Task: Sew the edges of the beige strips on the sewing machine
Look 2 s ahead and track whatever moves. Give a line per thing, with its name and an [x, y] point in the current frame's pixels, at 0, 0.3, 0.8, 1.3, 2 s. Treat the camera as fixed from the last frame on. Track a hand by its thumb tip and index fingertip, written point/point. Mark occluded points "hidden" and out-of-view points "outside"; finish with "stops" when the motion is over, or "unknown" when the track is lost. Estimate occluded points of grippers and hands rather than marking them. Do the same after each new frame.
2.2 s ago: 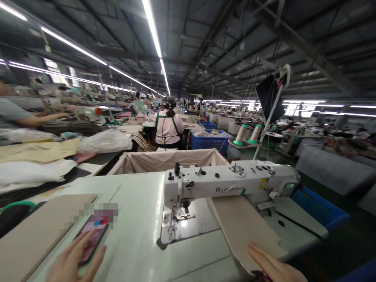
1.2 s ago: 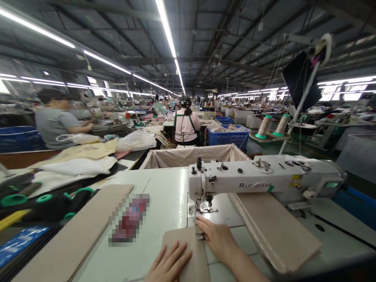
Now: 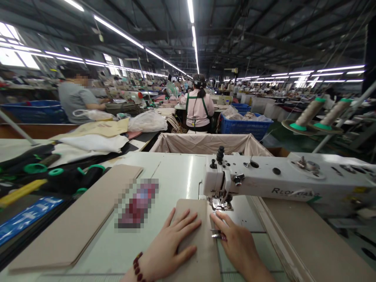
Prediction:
beige fabric strip: [193, 247] [192, 247] [193, 230] [194, 219] [193, 201]

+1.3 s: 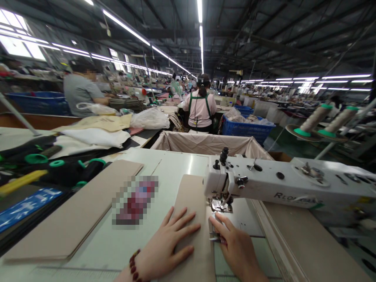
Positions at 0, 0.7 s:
beige fabric strip: [193, 219] [193, 201]

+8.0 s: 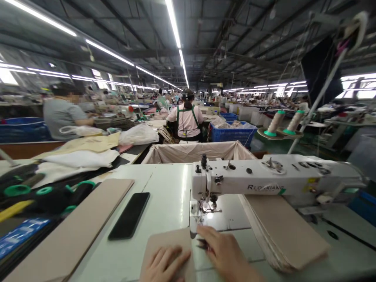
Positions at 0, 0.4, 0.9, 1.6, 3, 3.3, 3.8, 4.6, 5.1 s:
beige fabric strip: [169, 259] [182, 248] [185, 246] [185, 245] [184, 227] [184, 218] [183, 203] [184, 189] [184, 187]
left hand: [179, 276]/[188, 251] [193, 243]/[197, 219] [196, 240]/[200, 217] [196, 238]/[200, 215] [187, 228]/[195, 218] [187, 229]/[195, 218] [187, 229]/[195, 218] [191, 227]/[193, 208] [191, 227]/[192, 207]
right hand: [209, 252]/[196, 235] [218, 235]/[204, 217] stops

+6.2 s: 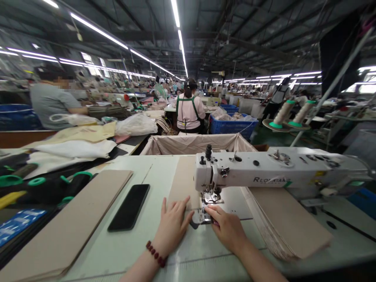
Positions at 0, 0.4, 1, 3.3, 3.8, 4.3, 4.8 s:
beige fabric strip: [184, 184] [180, 230] [181, 244] [74, 222] [80, 219] stops
beige fabric strip: [285, 218] [285, 218] [285, 218] [285, 218] [236, 231] [184, 246] [187, 237]
left hand: [190, 212]/[191, 198] [175, 244]/[182, 224] [200, 260]/[212, 238] [78, 196]/[68, 204] [156, 225]/[161, 205] unknown
right hand: [219, 223]/[205, 209] [226, 234]/[213, 222] [262, 273]/[255, 277] unknown

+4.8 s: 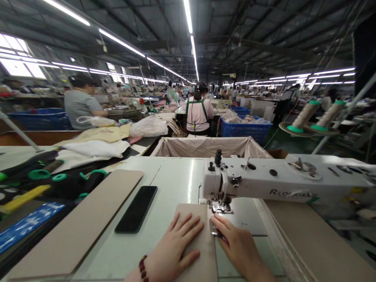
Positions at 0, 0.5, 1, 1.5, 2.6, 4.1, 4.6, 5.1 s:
beige fabric strip: [192, 249] [193, 248] [193, 245] [193, 234] [193, 205] [193, 184] [193, 184] [191, 189]

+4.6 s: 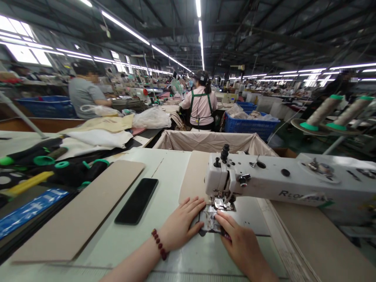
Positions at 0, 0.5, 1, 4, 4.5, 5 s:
beige fabric strip: [196, 179] [193, 184] [166, 274] [89, 207] stops
beige fabric strip: [317, 241] [317, 241] [317, 241] [180, 250] [189, 253] [193, 245]
left hand: [203, 224]/[208, 204] [200, 213]/[202, 197] outside/[190, 262] [188, 275]/[196, 237] [194, 254]/[203, 223] [200, 245]/[209, 217]
right hand: [230, 235]/[216, 216] [229, 236]/[216, 218] [243, 247]/[234, 237] unknown

